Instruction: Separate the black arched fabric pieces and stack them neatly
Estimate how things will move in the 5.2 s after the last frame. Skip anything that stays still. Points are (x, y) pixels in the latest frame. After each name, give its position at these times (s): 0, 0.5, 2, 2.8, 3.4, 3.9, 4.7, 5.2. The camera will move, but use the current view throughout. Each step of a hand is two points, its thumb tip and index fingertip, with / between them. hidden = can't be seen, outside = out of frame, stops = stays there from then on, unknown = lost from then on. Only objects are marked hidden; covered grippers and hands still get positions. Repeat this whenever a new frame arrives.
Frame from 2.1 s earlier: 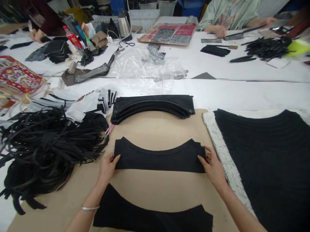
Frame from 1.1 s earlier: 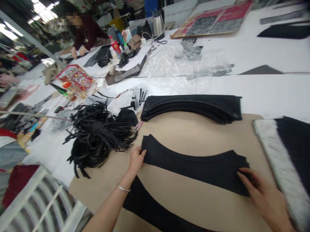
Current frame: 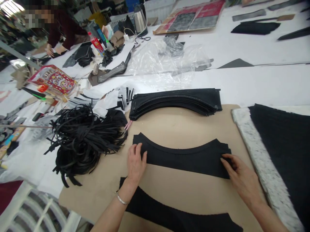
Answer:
black arched fabric piece: (177, 220) (177, 220) outside outside outside outside (164, 210) outside
left hand: (144, 152)/(141, 144) (155, 157)/(152, 149) (115, 197)/(123, 210) (125, 204)/(125, 208) (124, 199)/(126, 210) (122, 198)/(124, 202) (136, 195)/(132, 181) (140, 197)/(133, 185)
right hand: (223, 159)/(223, 157) (230, 163)/(228, 158) (126, 213)/(124, 218) (125, 204)/(129, 210) (125, 206)/(128, 210) (134, 193)/(140, 198) (190, 217)/(192, 212) unknown

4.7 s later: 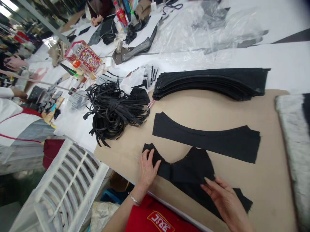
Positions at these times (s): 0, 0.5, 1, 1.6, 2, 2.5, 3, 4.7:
black arched fabric piece: (186, 171) (246, 214) outside (219, 198) (212, 193) (213, 195) (207, 145) (199, 144)
left hand: (157, 160)/(153, 150) (160, 162)/(154, 153) (212, 183)/(207, 184) (186, 171)/(181, 166) (177, 165)/(172, 160) (177, 162)/(173, 157) (165, 134)/(162, 132) (162, 129)/(160, 130)

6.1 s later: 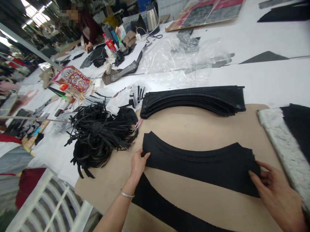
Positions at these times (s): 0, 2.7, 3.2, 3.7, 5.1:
black arched fabric piece: (177, 218) (193, 175) (194, 176) (197, 177) (191, 175)
left hand: (150, 153)/(147, 155) (150, 157)/(148, 157) (149, 157)/(147, 160) (149, 156)/(145, 161) (149, 152)/(145, 153)
right hand: (253, 172)/(258, 165) (254, 174)/(253, 176) unknown

